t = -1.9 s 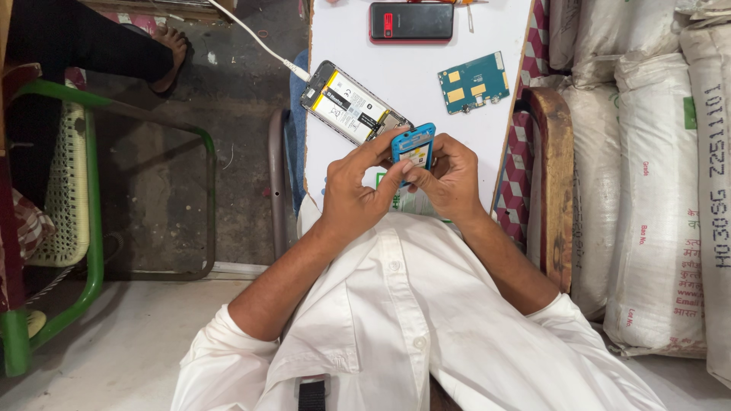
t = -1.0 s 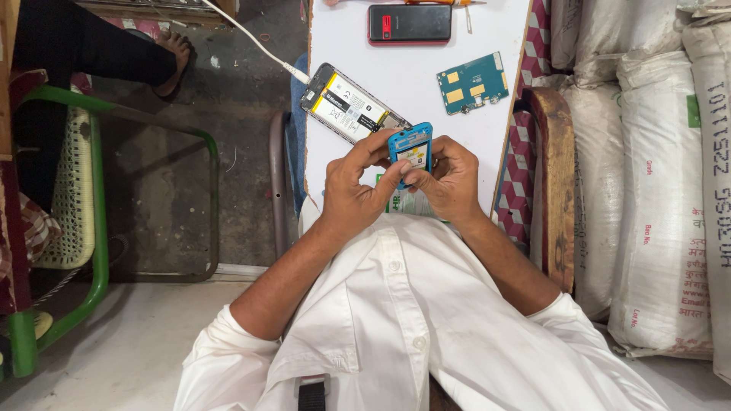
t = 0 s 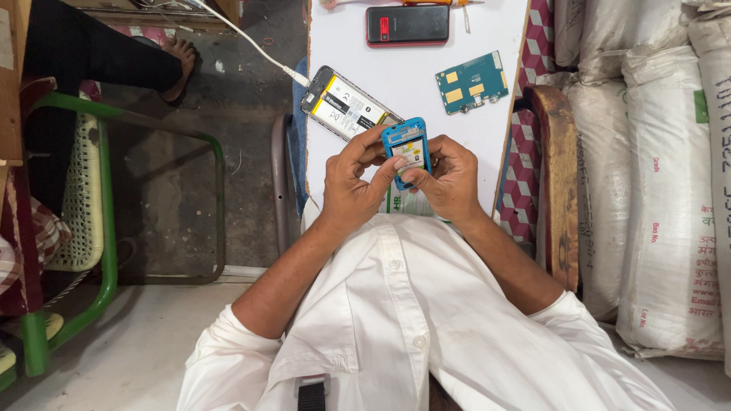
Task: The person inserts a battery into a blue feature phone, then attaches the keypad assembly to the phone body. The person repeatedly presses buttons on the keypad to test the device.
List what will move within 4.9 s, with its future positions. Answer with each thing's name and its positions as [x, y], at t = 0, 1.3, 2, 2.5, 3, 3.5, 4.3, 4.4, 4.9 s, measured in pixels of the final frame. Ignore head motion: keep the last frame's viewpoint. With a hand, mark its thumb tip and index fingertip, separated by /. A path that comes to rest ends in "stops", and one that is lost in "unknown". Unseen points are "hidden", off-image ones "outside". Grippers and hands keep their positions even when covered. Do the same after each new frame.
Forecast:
blue feature phone: [408, 153] [408, 154] [407, 154] [407, 154] [408, 155] [407, 153] [419, 150] [432, 162] [431, 155]
left hand: [402, 162]/[390, 127] [403, 163]/[393, 129] [403, 163]/[392, 128] [403, 164]/[393, 130] [403, 165]/[393, 131] [402, 163]/[392, 130] [402, 165]/[391, 153] [413, 177]/[406, 173] [432, 165]/[438, 161]
right hand: [407, 173]/[412, 157] [409, 173]/[412, 157] [409, 174]/[412, 158] [408, 174]/[411, 157] [408, 174]/[413, 158] [407, 173]/[412, 158] [419, 158]/[425, 129] [434, 175]/[431, 143] [433, 138]/[434, 103]

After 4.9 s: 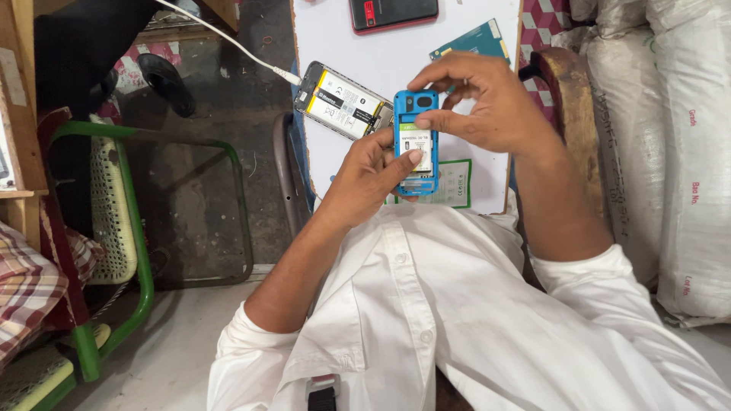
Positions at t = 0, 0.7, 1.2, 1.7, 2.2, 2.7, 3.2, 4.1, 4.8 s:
blue feature phone: [416, 143] [422, 150] [422, 151] [421, 153] stops
left hand: [417, 153]/[427, 147] [423, 166]/[429, 149] [423, 164]/[431, 153] [423, 168]/[432, 155] stops
right hand: [413, 124]/[410, 88] [423, 127]/[418, 97] [424, 129]/[418, 98] [423, 132]/[418, 100] stops

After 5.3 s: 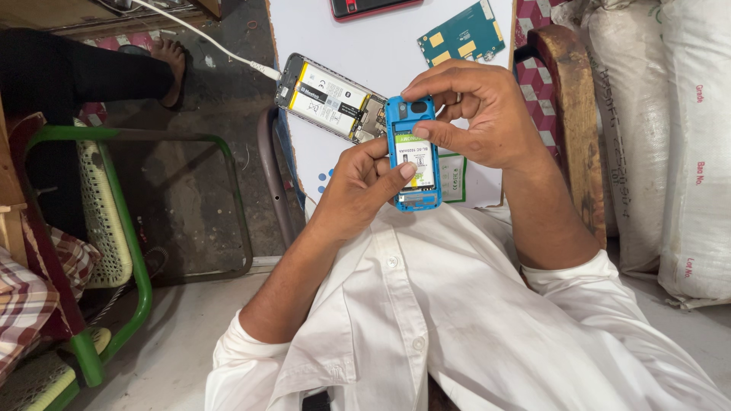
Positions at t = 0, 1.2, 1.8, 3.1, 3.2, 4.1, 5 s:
blue feature phone: [413, 153] [413, 154] [414, 157] [408, 155] [408, 155] [390, 139] [379, 149]
left hand: [412, 167]/[422, 155] [413, 171]/[424, 152] [414, 174]/[422, 157] [412, 179]/[418, 151] [413, 180]/[418, 152] [396, 161]/[396, 138] [376, 167]/[405, 134]
right hand: [416, 132]/[410, 96] [418, 136]/[412, 97] [420, 139]/[414, 100] [421, 152]/[416, 110] [420, 151]/[416, 112] [403, 186]/[396, 126] [392, 219]/[387, 131]

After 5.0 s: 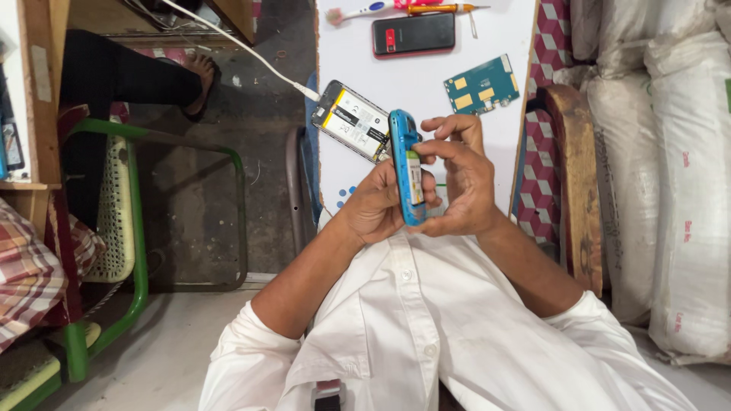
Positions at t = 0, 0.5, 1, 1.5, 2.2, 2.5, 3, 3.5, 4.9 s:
blue feature phone: [407, 167] [401, 157] [391, 146] [397, 148] stops
left hand: [401, 183]/[429, 158] [401, 177]/[410, 154] [392, 167]/[386, 150] [401, 168]/[384, 134] stops
right hand: [412, 231]/[417, 152] [417, 216]/[404, 147] [413, 167]/[407, 154] [415, 167]/[413, 163] [418, 170]/[421, 168] stops

